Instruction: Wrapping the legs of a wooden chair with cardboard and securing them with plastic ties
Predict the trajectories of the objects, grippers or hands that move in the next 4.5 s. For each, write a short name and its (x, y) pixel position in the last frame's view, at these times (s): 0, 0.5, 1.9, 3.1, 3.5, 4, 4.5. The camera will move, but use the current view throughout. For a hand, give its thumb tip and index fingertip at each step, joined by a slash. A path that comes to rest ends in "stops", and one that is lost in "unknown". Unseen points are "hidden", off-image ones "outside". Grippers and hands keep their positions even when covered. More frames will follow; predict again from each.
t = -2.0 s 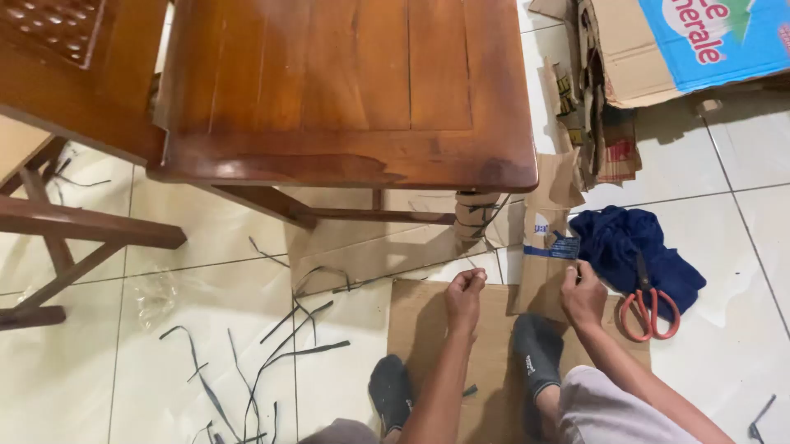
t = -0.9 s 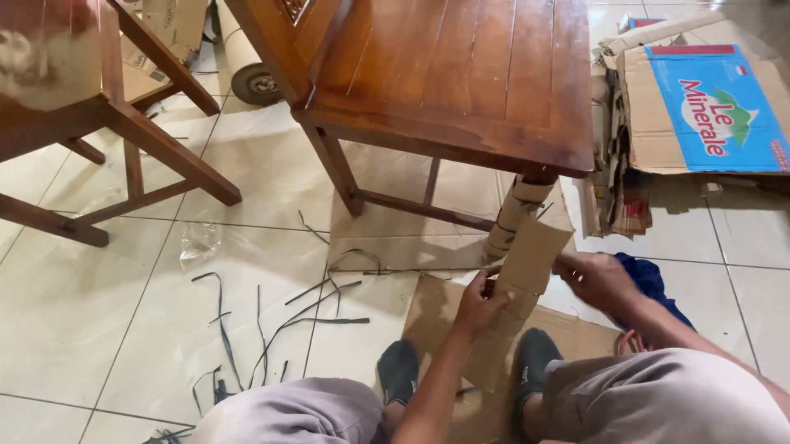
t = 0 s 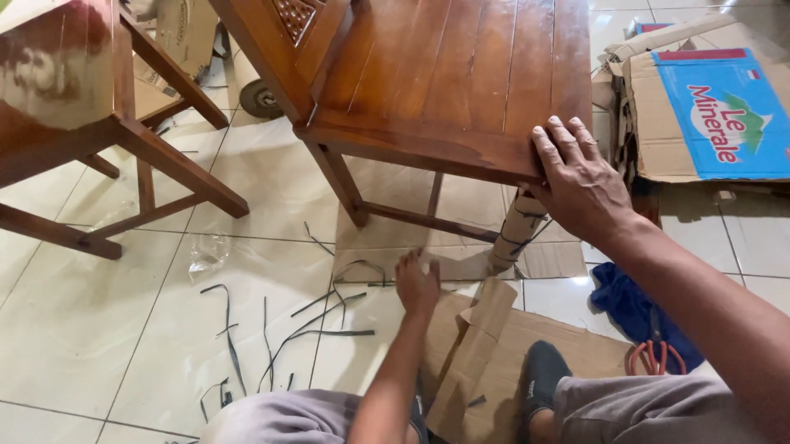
wooden chair with carved back and one wrapped leg: (432, 86) (428, 84) (414, 104) (425, 98) stops
folded cardboard strip: (473, 352) (473, 352) (473, 352) (469, 320) (480, 318) (491, 290) (489, 287)
left hand: (436, 263)/(423, 251) (292, 108)/(273, 112) (311, 177)/(300, 164) (458, 292)/(462, 289) (472, 293)/(478, 287) (485, 326)/(479, 288) (462, 322)/(468, 293)
right hand: (527, 182)/(535, 127) (522, 174)/(521, 125) (552, 151)/(568, 115) (502, 275)/(491, 253) (506, 294)/(484, 274) (514, 274)/(510, 263) (515, 270)/(509, 259)

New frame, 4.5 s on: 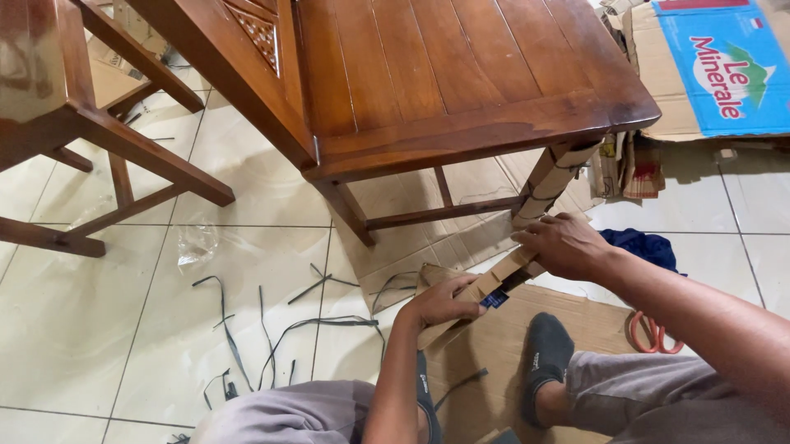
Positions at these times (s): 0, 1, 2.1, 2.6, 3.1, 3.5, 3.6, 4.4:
folded cardboard strip: (506, 274) (460, 227) (434, 222) (456, 261) (448, 240) (447, 224) (445, 223) (444, 214)
left hand: (484, 314)/(484, 281) (449, 279)/(427, 236) (456, 251)/(416, 223) (460, 276)/(440, 278) (462, 275)/(447, 268) (425, 242)/(422, 217) (421, 236)/(421, 220) (417, 211)/(417, 209)
right hand: (531, 254)/(523, 243) (536, 243)/(517, 216) (510, 260)/(511, 240) (484, 290)/(483, 265) (502, 239)/(490, 232) (492, 227)/(478, 215) (490, 225)/(475, 211) (482, 214)/(482, 202)

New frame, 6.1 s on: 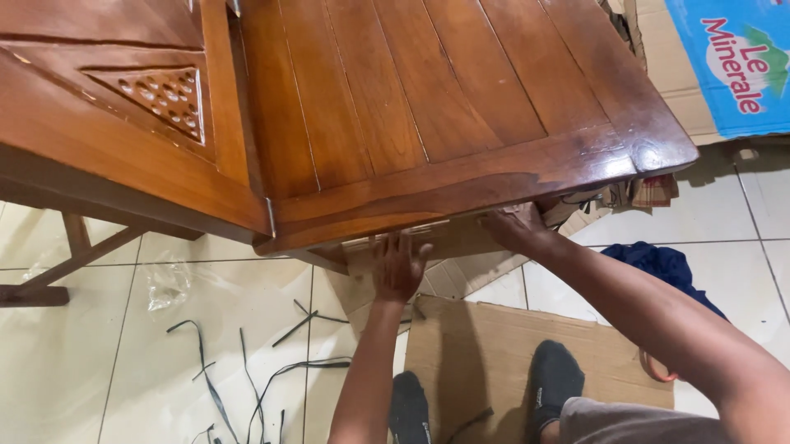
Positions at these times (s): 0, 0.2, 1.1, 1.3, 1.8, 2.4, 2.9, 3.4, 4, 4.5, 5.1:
folded cardboard strip: (444, 241) (438, 242) (439, 243) (444, 244) (441, 251) (438, 258) (438, 251) (437, 250) (437, 251) (437, 250) (426, 250)
left hand: (429, 246)/(411, 228) (433, 269)/(414, 229) (407, 258)/(413, 241) (411, 250)/(416, 250) (384, 240)/(388, 245) (421, 265)/(411, 257) (414, 263)/(413, 252) (412, 263)/(412, 256) (409, 262)/(411, 255) (412, 266)/(411, 254) (380, 330)/(378, 309)
right hand: (509, 215)/(499, 202) (479, 227)/(477, 216) (487, 242)/(487, 235) (487, 232)/(486, 232) (505, 214)/(494, 200) (463, 246)/(468, 244) (478, 248)/(467, 238) (477, 248)/(470, 242) (477, 255)/(478, 240) (479, 249)/(484, 240) (484, 258)/(480, 230)

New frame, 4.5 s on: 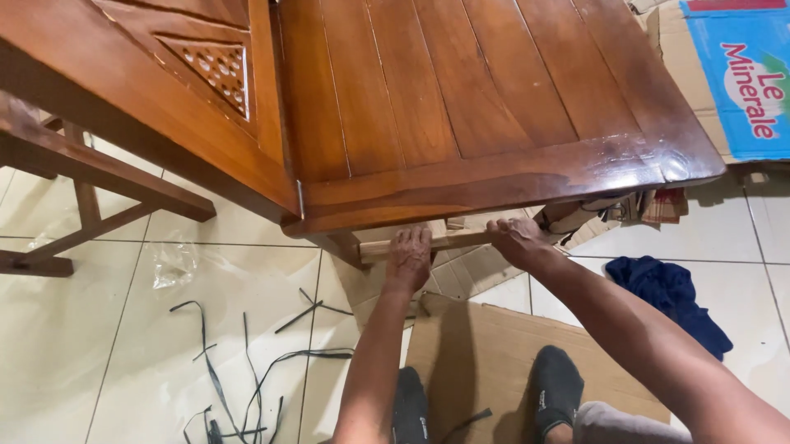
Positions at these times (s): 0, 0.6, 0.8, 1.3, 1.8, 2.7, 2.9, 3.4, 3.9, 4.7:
folded cardboard strip: (451, 241) (439, 240) (438, 242) (443, 245) (464, 254) (483, 261) (482, 258) (473, 245) hidden hidden
black plastic tie: hidden (399, 309) (399, 310) (399, 300) (443, 262) (610, 287) (630, 257) (591, 286) (539, 291) (538, 260)
left hand: (425, 254)/(426, 242) (389, 314)/(388, 293) (388, 321)/(385, 307) (396, 298)/(391, 302) (438, 276)/(442, 278) (539, 310)/(541, 297) (523, 257)/(527, 251) (487, 235)/(491, 231) (505, 262)/(511, 245) (538, 239)/(530, 237)
right hand: (491, 242)/(496, 234) (495, 251)/(493, 224) (498, 256)/(493, 209) (503, 245)/(500, 226) (496, 287)/(489, 273) (580, 270)/(580, 271) (609, 262)/(615, 268) (564, 275)/(565, 281) (537, 280)/(533, 283) (534, 246)/(526, 245)

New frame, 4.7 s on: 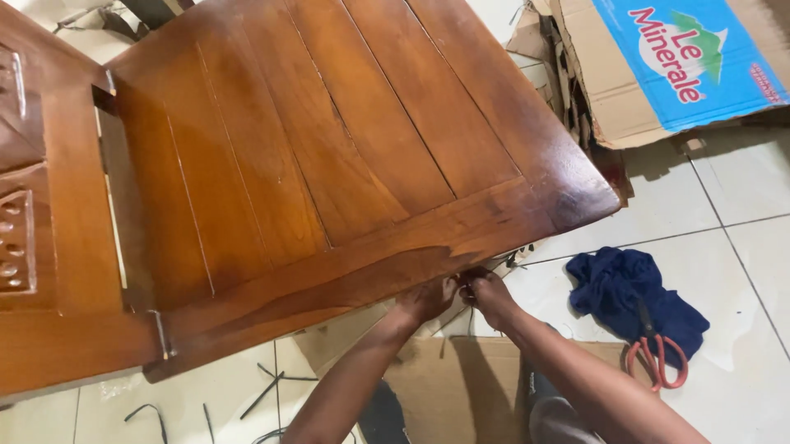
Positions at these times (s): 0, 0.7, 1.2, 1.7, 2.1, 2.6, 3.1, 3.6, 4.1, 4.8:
black plastic tie: (469, 294) (465, 287) (471, 285) (467, 280) (463, 278) (465, 274) (458, 277) stops
left hand: (460, 275)/(453, 274) (449, 265)/(443, 260) (467, 269)/(453, 284) (419, 259)/(442, 237) (449, 254)/(445, 242) (458, 275)/(461, 268) (459, 265)/(458, 261) (456, 274)/(457, 270) stops
right hand: (464, 277)/(459, 274) (465, 282)/(459, 273) (460, 279)/(457, 273) (462, 279)/(459, 267) (461, 281)/(456, 270) (469, 283)/(471, 278) (474, 295)/(467, 279) (456, 287)/(452, 284) stops

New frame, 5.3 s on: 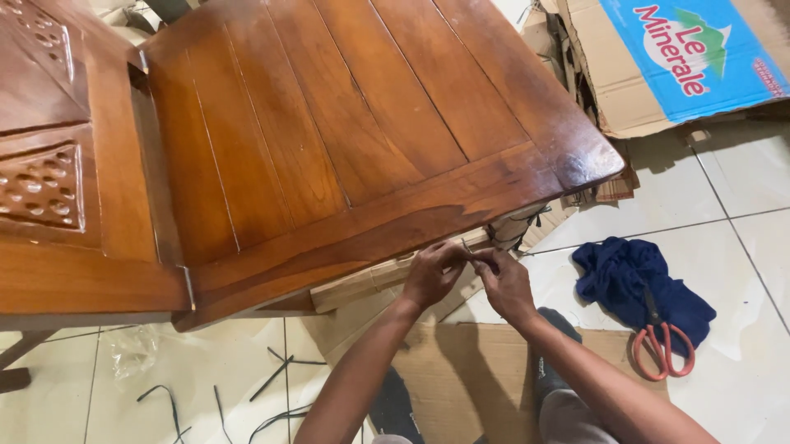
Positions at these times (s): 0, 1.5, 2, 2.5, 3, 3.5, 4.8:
left hand: (467, 263)/(470, 259) (451, 246)/(450, 238) (462, 243)/(452, 250) (468, 244)/(465, 243) stops

